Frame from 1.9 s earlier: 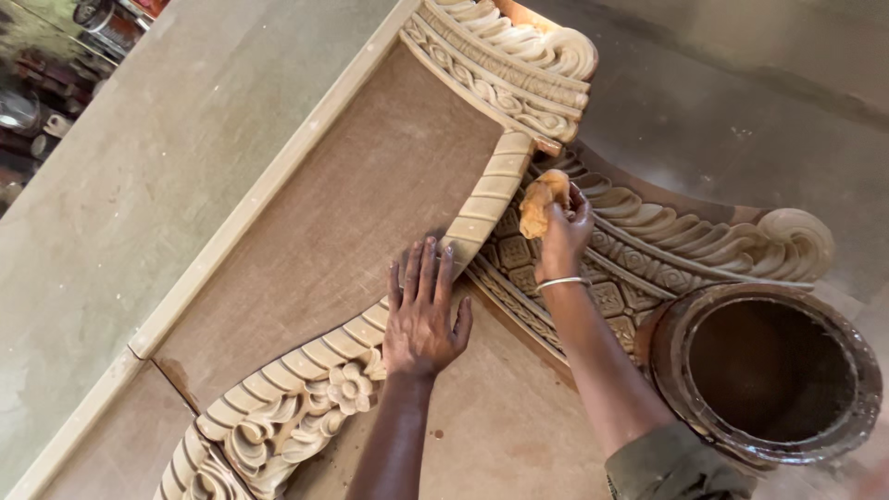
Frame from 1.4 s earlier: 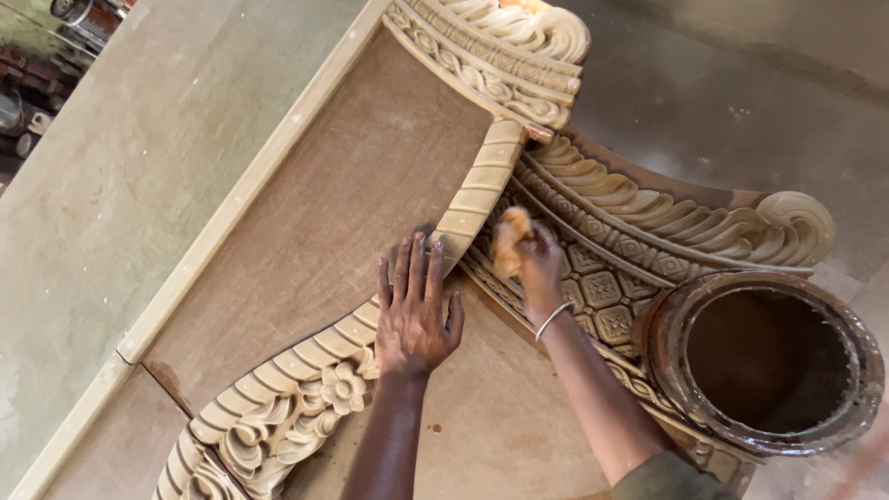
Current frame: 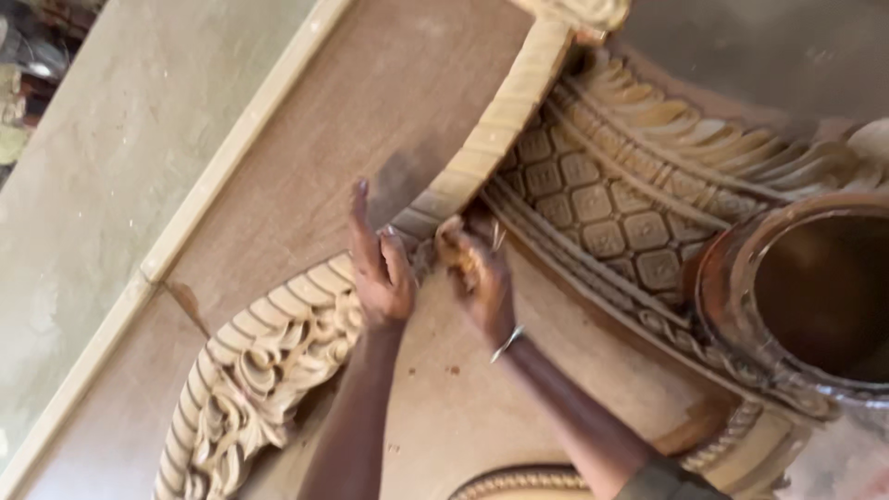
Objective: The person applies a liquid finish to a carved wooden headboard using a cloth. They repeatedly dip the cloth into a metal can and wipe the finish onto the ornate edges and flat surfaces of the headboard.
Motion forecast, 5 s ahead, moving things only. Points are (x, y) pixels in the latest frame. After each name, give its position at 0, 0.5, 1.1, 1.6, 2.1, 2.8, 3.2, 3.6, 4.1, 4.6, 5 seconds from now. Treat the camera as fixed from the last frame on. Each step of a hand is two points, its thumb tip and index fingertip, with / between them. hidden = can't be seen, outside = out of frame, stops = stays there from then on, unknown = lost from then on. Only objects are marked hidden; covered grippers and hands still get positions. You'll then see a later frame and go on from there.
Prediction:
orange polishing cloth: (456, 250) (470, 232) (459, 239) (438, 234) (440, 250) (442, 234) (438, 274) (429, 274) (418, 291) (699, 374) (764, 387)
left hand: (387, 235)/(356, 188) (377, 249)/(345, 206) (375, 250)/(343, 206) (374, 244)/(343, 202) (372, 244)/(343, 200) (365, 242)/(341, 200) (361, 243)/(340, 202) (359, 249)/(341, 209) (345, 244)/(330, 210) (375, 256)/(354, 222) (385, 265)/(367, 227)
right hand: (451, 252)/(450, 229) (462, 248)/(451, 216) (441, 242)/(438, 224) (433, 235)/(423, 220) (439, 243)/(442, 227) (435, 238)/(439, 224) (430, 270)/(431, 259) (421, 275)/(429, 262) (406, 282)/(410, 275) (708, 388)/(705, 349) (838, 300)/(804, 262)

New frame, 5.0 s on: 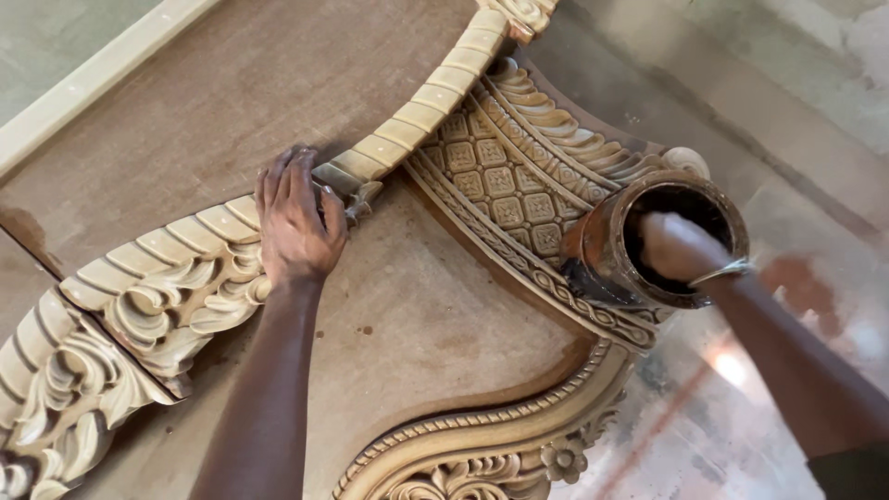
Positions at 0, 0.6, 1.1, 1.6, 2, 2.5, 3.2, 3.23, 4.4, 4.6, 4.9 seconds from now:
orange polishing cloth: (618, 280) (664, 295) (343, 226) (335, 244) (353, 231) (360, 233) (344, 254) (344, 250) (282, 277) (316, 266) (309, 280)
left hand: (326, 193)/(311, 153) (298, 194)/(279, 149) (271, 204)/(237, 159) (273, 205)/(243, 160) (271, 203)/(242, 160) (270, 204)/(242, 162) (243, 187)/(223, 145) (242, 187)/(224, 145) (205, 251)/(186, 205) (198, 252)/(169, 204) (189, 252)/(158, 204)
right hand: (644, 246)/(626, 226) (696, 284)/(666, 266) (337, 220)/(353, 217) (329, 236)/(332, 219) (351, 236)/(352, 216) (368, 218)/(369, 205) (345, 236)/(357, 231) (346, 238)/(357, 230) (280, 268)/(293, 254) (312, 250)/(322, 244) (313, 259)/(321, 249)

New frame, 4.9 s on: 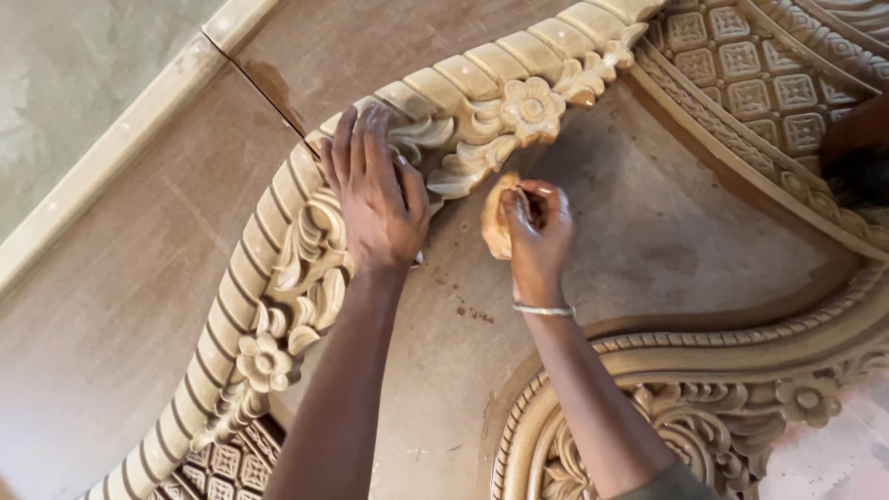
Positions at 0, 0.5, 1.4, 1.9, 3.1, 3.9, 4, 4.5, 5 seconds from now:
orange polishing cloth: (501, 214) (466, 213) (445, 257) (454, 256) (458, 243) outside outside outside (491, 334)
left hand: (402, 168)/(381, 110) (357, 202)/(331, 154) (360, 205)/(341, 156) (368, 203)/(347, 155) (365, 194)/(343, 146) (365, 234)/(342, 194) (365, 233)/(342, 192) (375, 223)/(341, 176) (294, 283)/(262, 234)
right hand: (507, 190)/(518, 179) (459, 208)/(469, 191) (435, 253)/(432, 237) (436, 247)/(435, 230) (446, 233)/(442, 223) outside outside outside (508, 338)/(496, 321)

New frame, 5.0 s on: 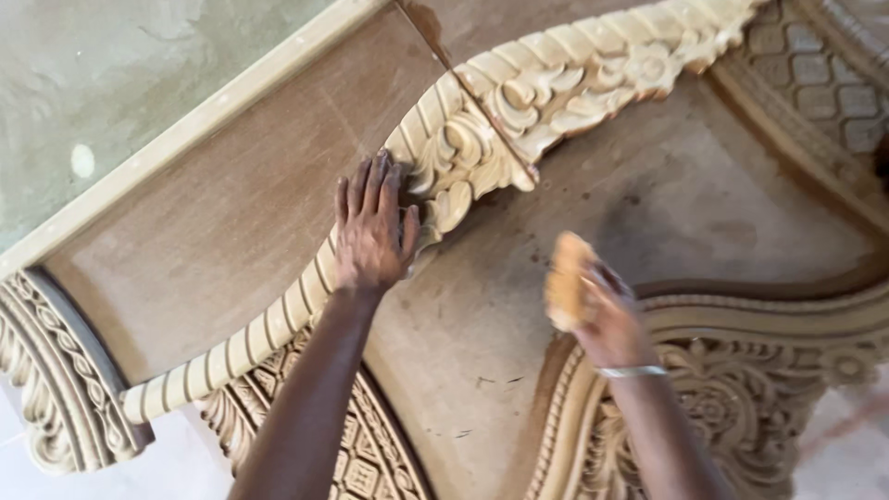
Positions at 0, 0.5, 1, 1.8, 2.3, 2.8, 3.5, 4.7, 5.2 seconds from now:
orange polishing cloth: (568, 281) (508, 219) (499, 205) (524, 219) (483, 227) (469, 221) (458, 226) (443, 263) (425, 283)
left hand: (412, 208)/(395, 160) (403, 209)/(381, 156) (403, 209)/(383, 161) (403, 211)/(386, 161) (402, 209)/(385, 159) (403, 209)/(388, 162) (401, 206)/(384, 157) (388, 210)/(379, 167) (386, 211)/(378, 169)
right hand: (585, 285)/(574, 270) (524, 201)/(528, 200) (517, 188)/(524, 196) (540, 202)/(541, 204) (480, 219)/(490, 205) (473, 206)/(483, 203) (451, 227)/(464, 215) (435, 254)/(442, 244) (417, 276)/(421, 265)

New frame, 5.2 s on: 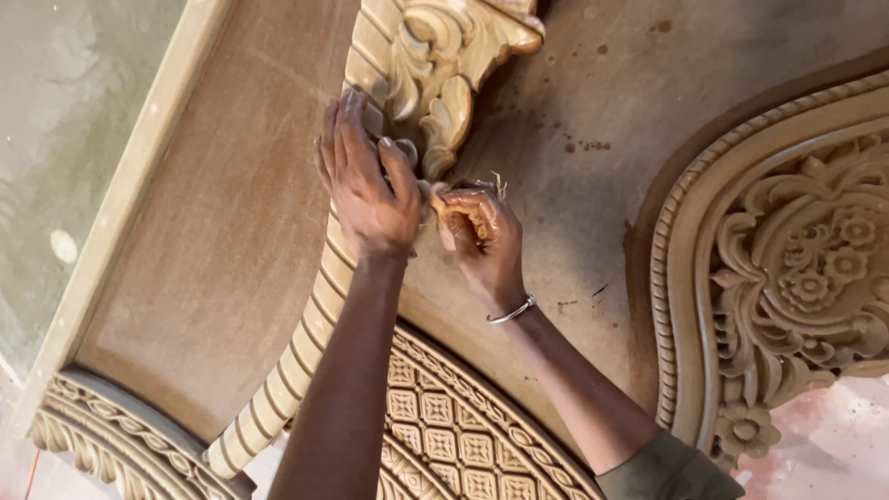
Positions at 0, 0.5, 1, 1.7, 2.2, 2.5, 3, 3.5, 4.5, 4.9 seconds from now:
orange polishing cloth: (460, 219) (476, 239) (457, 237) (467, 247) (447, 276) (452, 260) (442, 270) (453, 274) (416, 299) (409, 306)
left hand: (385, 143)/(359, 94) (377, 139)/(356, 93) (378, 239)/(353, 184) (373, 234)/(344, 179) (352, 237)/(324, 192) (358, 240)/(334, 194) (342, 267)/(321, 219) (347, 282)/(333, 234) (345, 289)/(343, 246) (337, 287)/(335, 243)
right hand: (448, 214)/(448, 199) (453, 237)/(457, 227) (444, 227)/(462, 223) (456, 232)/(465, 224) (441, 261)/(447, 257) (441, 255)/(451, 249) (434, 263)/(449, 252) (453, 262)/(468, 244) (415, 289)/(420, 282) (404, 299)/(414, 289)

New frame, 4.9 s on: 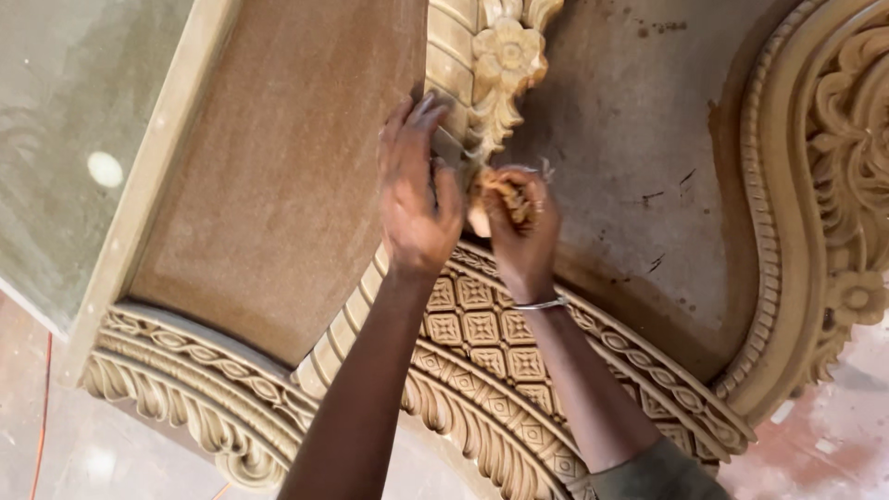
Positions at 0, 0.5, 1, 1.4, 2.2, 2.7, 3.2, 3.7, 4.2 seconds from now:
orange polishing cloth: (497, 201) (502, 218) (483, 218) (491, 216) (484, 231) (475, 232) (468, 234) (460, 244) (469, 235)
left hand: (437, 166)/(437, 112) (428, 165)/(428, 110) (426, 164)/(427, 112) (422, 164)/(423, 114) (413, 168)/(407, 125) (377, 244)/(370, 198) (378, 246)/(371, 204) (377, 251)/(369, 205) (374, 253)/(371, 209)
right hand: (491, 194)/(502, 181) (499, 197)/(513, 193) (469, 211)/(482, 196) (470, 207)/(479, 198) (485, 247)/(504, 205) (463, 248)/(486, 230) (458, 217)/(474, 218) (448, 224)/(455, 225) (452, 216)/(472, 215)

